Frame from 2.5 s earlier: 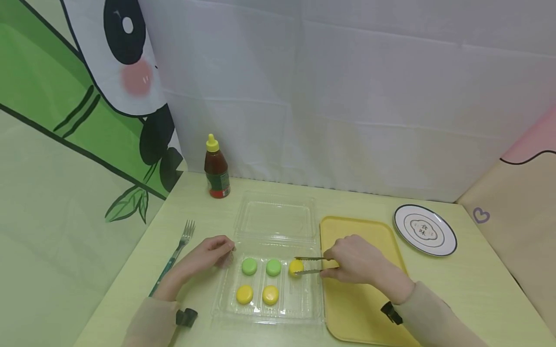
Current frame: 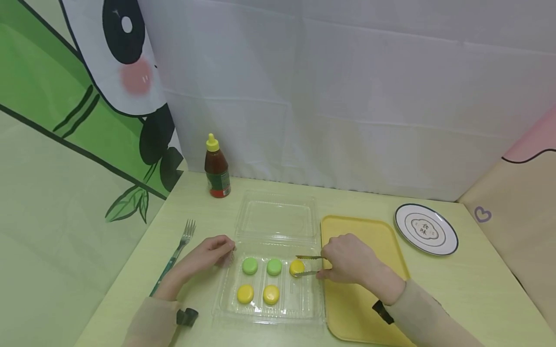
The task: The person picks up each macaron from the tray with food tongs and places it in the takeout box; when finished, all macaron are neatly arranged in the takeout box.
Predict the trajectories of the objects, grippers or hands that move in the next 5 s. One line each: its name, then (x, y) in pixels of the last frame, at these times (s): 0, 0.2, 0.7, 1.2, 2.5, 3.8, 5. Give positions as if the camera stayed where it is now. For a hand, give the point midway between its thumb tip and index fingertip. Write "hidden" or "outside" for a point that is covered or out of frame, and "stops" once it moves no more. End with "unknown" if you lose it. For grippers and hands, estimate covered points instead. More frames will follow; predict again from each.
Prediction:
metal food tongs: (321, 265) (321, 265) (322, 264) (327, 261) (359, 254) (376, 262) (376, 263)
right hand: (320, 271) (320, 271) (320, 272) (323, 269) (354, 262) (365, 266) (365, 269)

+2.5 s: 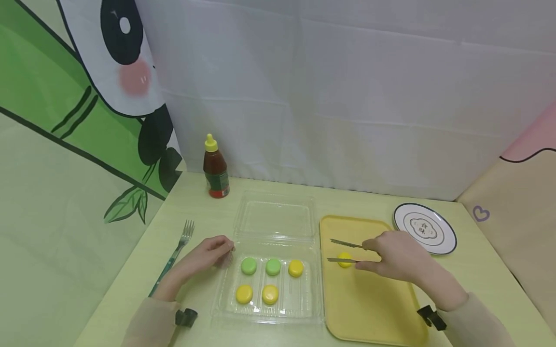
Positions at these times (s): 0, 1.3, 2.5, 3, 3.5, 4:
metal food tongs: (358, 254) (374, 261) stops
right hand: (352, 261) (364, 265) stops

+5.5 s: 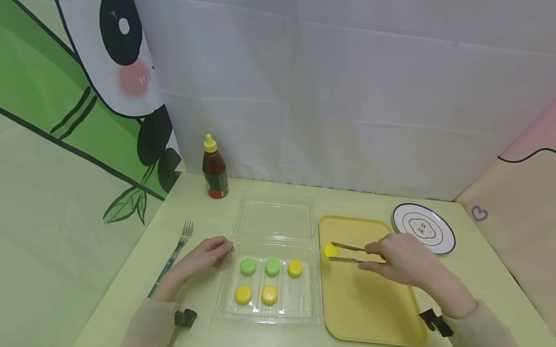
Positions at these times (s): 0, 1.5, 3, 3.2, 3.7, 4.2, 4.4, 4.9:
metal food tongs: (362, 255) (331, 276) (321, 290) stops
yellow macaron: (331, 252) (302, 276) (294, 293) stops
right hand: (356, 263) (333, 284) (321, 297) stops

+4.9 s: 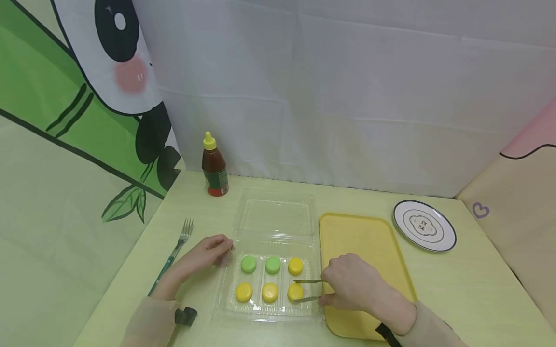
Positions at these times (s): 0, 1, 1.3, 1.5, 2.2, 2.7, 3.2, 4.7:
metal food tongs: (321, 288) (325, 285) (329, 277) (333, 267) (355, 240) (379, 234) (398, 237) (433, 277)
right hand: (322, 297) (324, 293) (325, 282) (327, 272) (346, 245) (368, 240) (386, 242) (420, 279)

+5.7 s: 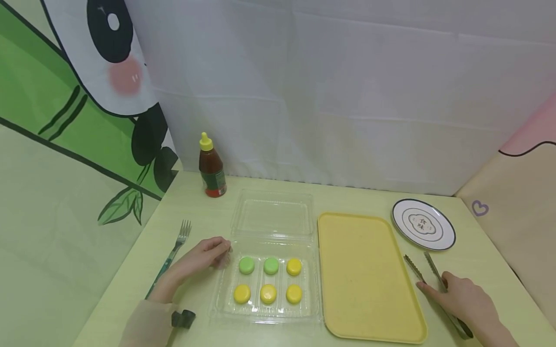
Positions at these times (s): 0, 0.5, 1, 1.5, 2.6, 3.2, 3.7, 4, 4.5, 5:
metal food tongs: (434, 283) (436, 285) (444, 297) stops
left hand: (224, 247) (224, 247) (223, 247) (220, 240) (222, 214) (228, 216) (229, 212) (229, 210) (226, 204) (223, 200)
right hand: (423, 286) (423, 286) (427, 278) (401, 256) (318, 220) (304, 218) (305, 215) (305, 211) (308, 206) (310, 204)

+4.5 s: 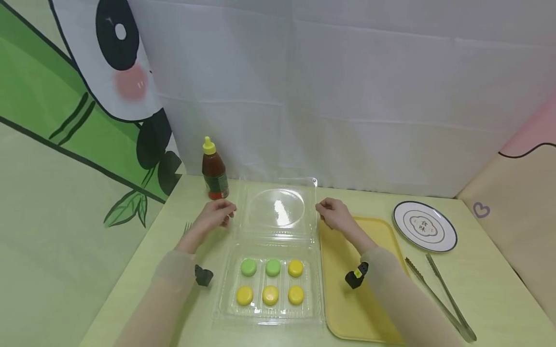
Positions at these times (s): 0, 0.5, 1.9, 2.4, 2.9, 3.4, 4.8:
clear plastic takeout box with hinged lid: (274, 253) (273, 250) (272, 263) (271, 275) (271, 280) stops
left hand: (228, 207) (225, 202) (214, 225) (211, 248) (213, 267) (213, 272) (212, 290)
right hand: (309, 208) (311, 206) (319, 233) (318, 256) (314, 271) (313, 276) (315, 291)

